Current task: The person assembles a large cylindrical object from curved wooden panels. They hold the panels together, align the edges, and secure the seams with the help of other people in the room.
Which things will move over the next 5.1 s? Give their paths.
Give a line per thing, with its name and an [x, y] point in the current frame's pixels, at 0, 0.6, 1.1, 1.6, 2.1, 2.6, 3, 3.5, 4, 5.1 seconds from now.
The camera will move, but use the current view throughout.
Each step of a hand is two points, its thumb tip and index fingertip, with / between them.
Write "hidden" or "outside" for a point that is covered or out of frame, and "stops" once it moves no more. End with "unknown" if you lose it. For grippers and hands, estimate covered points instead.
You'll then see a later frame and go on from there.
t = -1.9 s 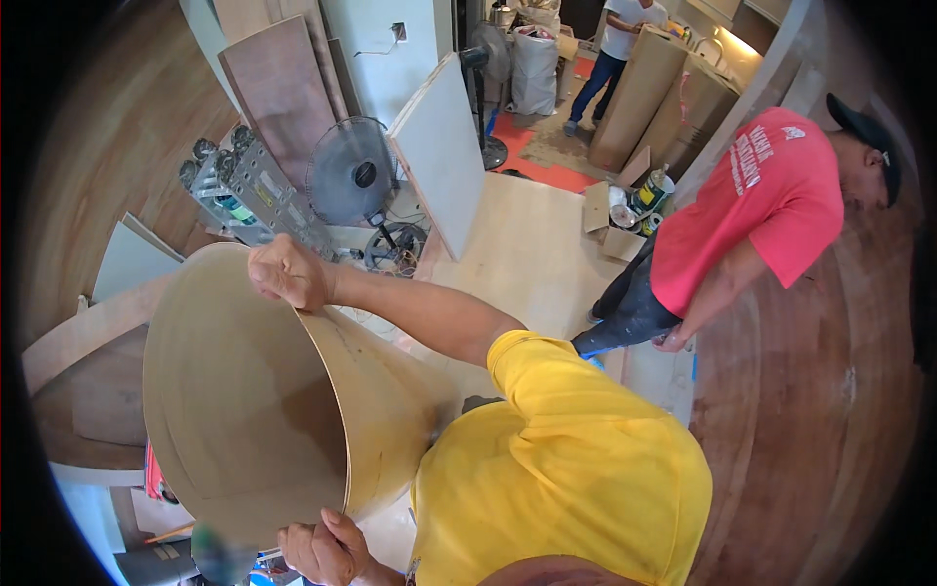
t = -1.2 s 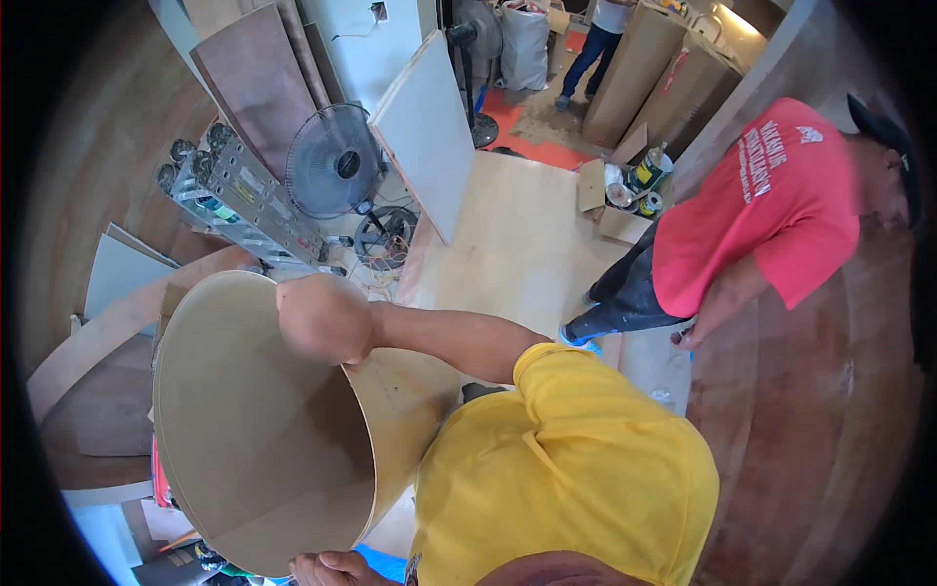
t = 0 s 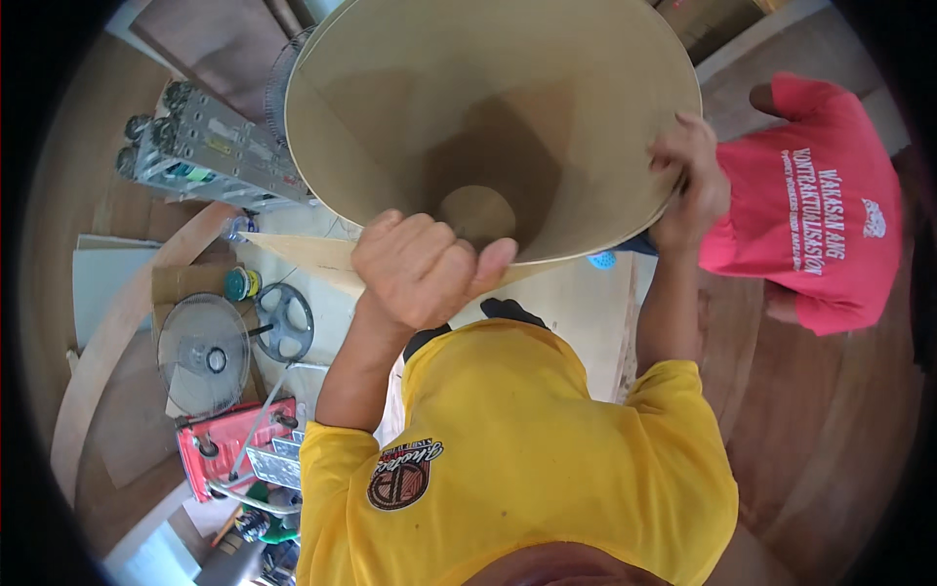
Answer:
rolled tan laminate sheet: [490, 132] [464, 150] [513, 149] [570, 153] [545, 223] [549, 216] [542, 209] [531, 240] [506, 280] [515, 272]
left hand: [491, 230]/[440, 278] [488, 271]/[463, 221] [351, 258]/[370, 183] [386, 227]/[376, 209] [405, 211]/[394, 193] [429, 242]/[415, 227] [427, 232]/[408, 219] [416, 233]/[395, 217] [420, 222]/[410, 194] [415, 220]/[403, 192]
right hand: [675, 170]/[646, 147] [492, 246]/[531, 244] [463, 253]/[505, 254] [535, 270]/[577, 278] [543, 274]/[581, 273] [578, 278]/[644, 283] [415, 381]/[411, 390] [407, 412]/[407, 414] [406, 422]/[408, 419] [420, 432]/[416, 428]

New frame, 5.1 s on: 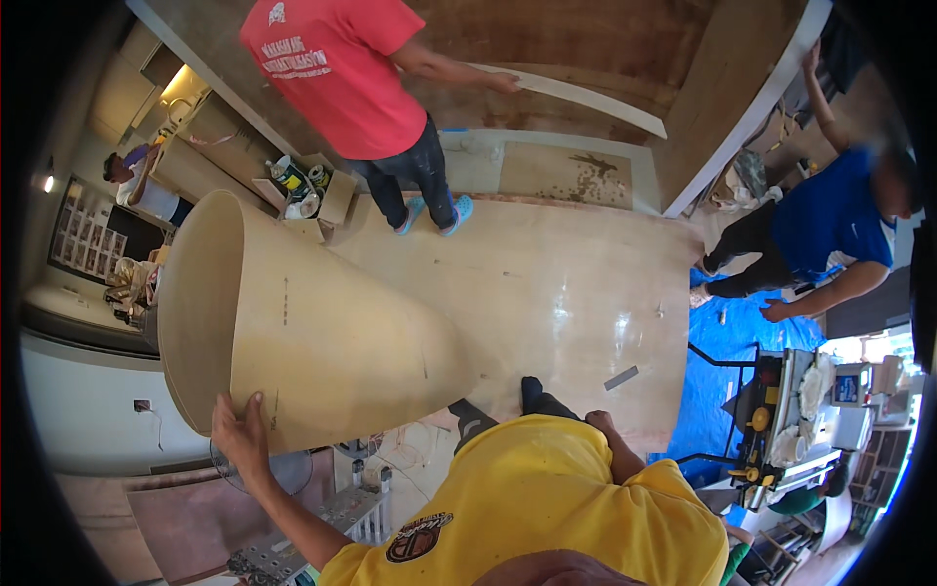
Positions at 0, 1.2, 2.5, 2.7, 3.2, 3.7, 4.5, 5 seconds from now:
rolled tan laminate sheet: [305, 334] [307, 329] [262, 324] [269, 321] [295, 339] [306, 346] [330, 327] [320, 344]
left hand: [253, 397]/[234, 399] [253, 397]/[234, 399] [266, 398]/[249, 407] [261, 393]/[245, 402] [260, 391]/[234, 378] [263, 390]/[225, 379] stops
right hand: [583, 418]/[582, 421] [584, 421]/[590, 423] [557, 364]/[557, 364] [519, 382]/[523, 379] [548, 422]/[547, 429] [550, 415]/[553, 417] [557, 421]/[558, 422] [570, 426]/[572, 428]

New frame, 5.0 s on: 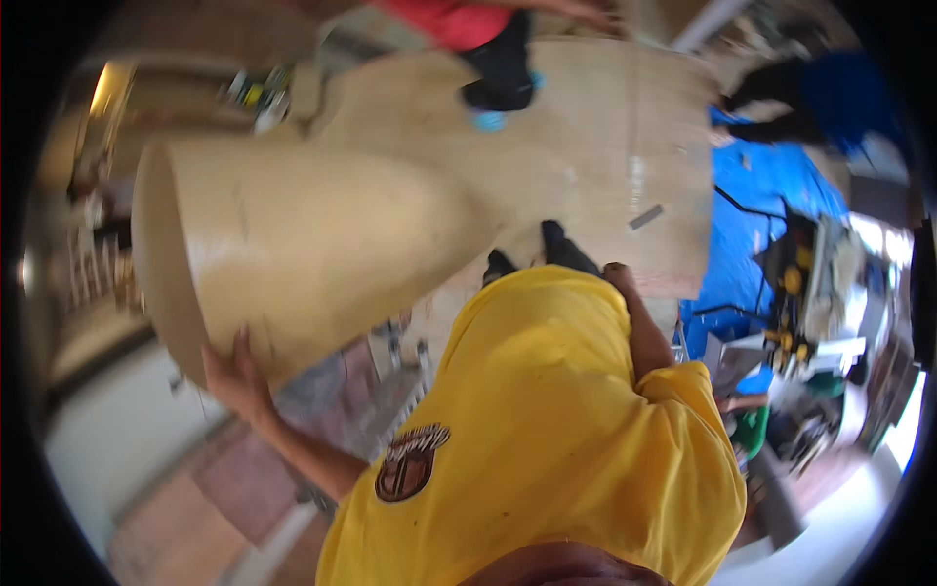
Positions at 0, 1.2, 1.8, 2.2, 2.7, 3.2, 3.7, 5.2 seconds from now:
rolled tan laminate sheet: [300, 249] [258, 259] [283, 260] [280, 285] [255, 286] [250, 224] [258, 177] [175, 261]
left hand: [238, 332]/[211, 334] [248, 330]/[235, 350] [244, 332]/[228, 338] [247, 338]/[226, 342] [241, 323]/[213, 324] [233, 283]/[193, 286] [221, 222]/[197, 232] [229, 230]/[207, 218]
right hand: [599, 272]/[601, 274] [592, 275]/[595, 273] [575, 272]/[578, 270] [560, 264]/[565, 264] [256, 269]/[202, 244] [752, 57]/[773, 86] [586, 104]/[589, 96] [187, 379]/[178, 385]

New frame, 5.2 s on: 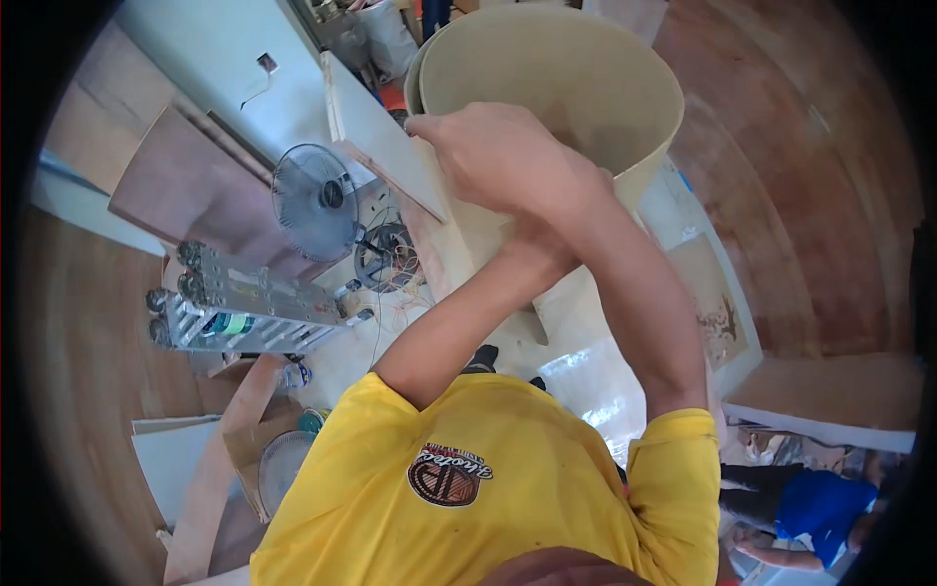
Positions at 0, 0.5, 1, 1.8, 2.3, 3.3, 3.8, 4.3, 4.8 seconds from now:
rolled tan laminate sheet: [556, 125] [567, 200] [555, 216] [576, 225] [586, 201] [497, 149] [479, 117] stops
left hand: [609, 204]/[604, 168] [546, 185]/[530, 158] [546, 182]/[526, 150] [568, 184]/[549, 150] [570, 191]/[550, 170] [509, 172]/[493, 163] [494, 167]/[485, 158] [491, 170]/[473, 154] [494, 178]/[480, 157]
right hand: [455, 157]/[426, 133] [588, 343]/[591, 343] [533, 426]/[532, 433] [547, 425]/[545, 426] [545, 418]/[556, 413] [460, 270]/[469, 270] [456, 266]/[472, 262] [517, 187]/[532, 151] [526, 181]/[546, 163]

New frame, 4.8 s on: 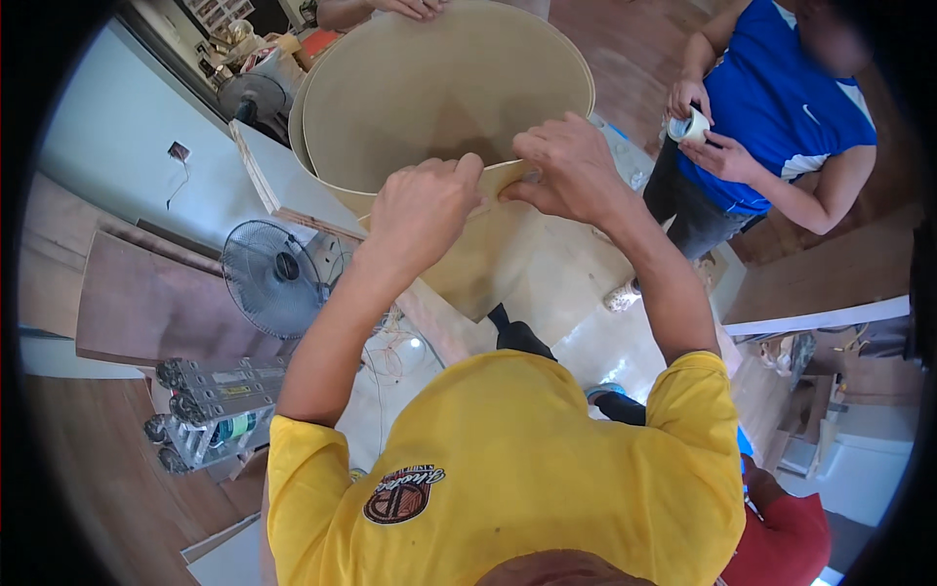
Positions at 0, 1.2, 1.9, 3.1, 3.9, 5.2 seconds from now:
rolled tan laminate sheet: [447, 132] [565, 147] [693, 168] [676, 144] [720, 168] [715, 196]
left hand: [480, 199]/[459, 180] [502, 194]/[483, 175] [568, 171]/[560, 148] [573, 114]/[576, 96] [613, 126]/[615, 106] [605, 131]/[613, 110]
right hand: [514, 191]/[533, 164] [596, 253]/[639, 253] [614, 261]/[649, 288] [576, 164]/[586, 190] [624, 183]/[643, 208] [616, 185]/[629, 205]

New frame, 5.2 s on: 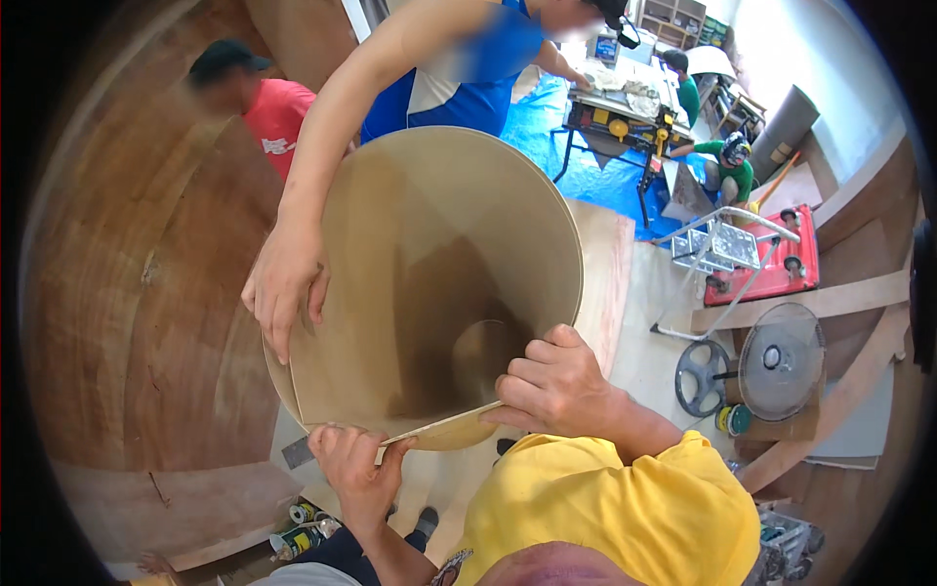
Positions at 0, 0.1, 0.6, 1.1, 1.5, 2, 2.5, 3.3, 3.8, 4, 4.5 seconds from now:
rolled tan laminate sheet: [432, 286] [428, 288] [440, 279] [457, 266] [450, 290] [447, 242] [426, 254] [440, 248] [428, 270] [436, 278] [394, 272]
left hand: [412, 441]/[383, 442] [407, 443]/[379, 446] [423, 436]/[396, 442] [460, 410]/[430, 411] [462, 440]/[429, 445] [448, 383]/[420, 379] [460, 369]/[432, 371] [462, 372]/[436, 374] [444, 401]/[414, 395] [451, 402]/[426, 392] [445, 403]/[424, 394]
right hand: [494, 412]/[525, 394] [490, 417]/[520, 398] [507, 413]/[536, 388] [558, 389]/[592, 352] [562, 410]/[601, 366] [547, 353]/[587, 311] [537, 335]/[576, 298] [544, 333]/[588, 299] [529, 368]/[561, 323] [531, 358]/[561, 309] [516, 361]/[530, 305]

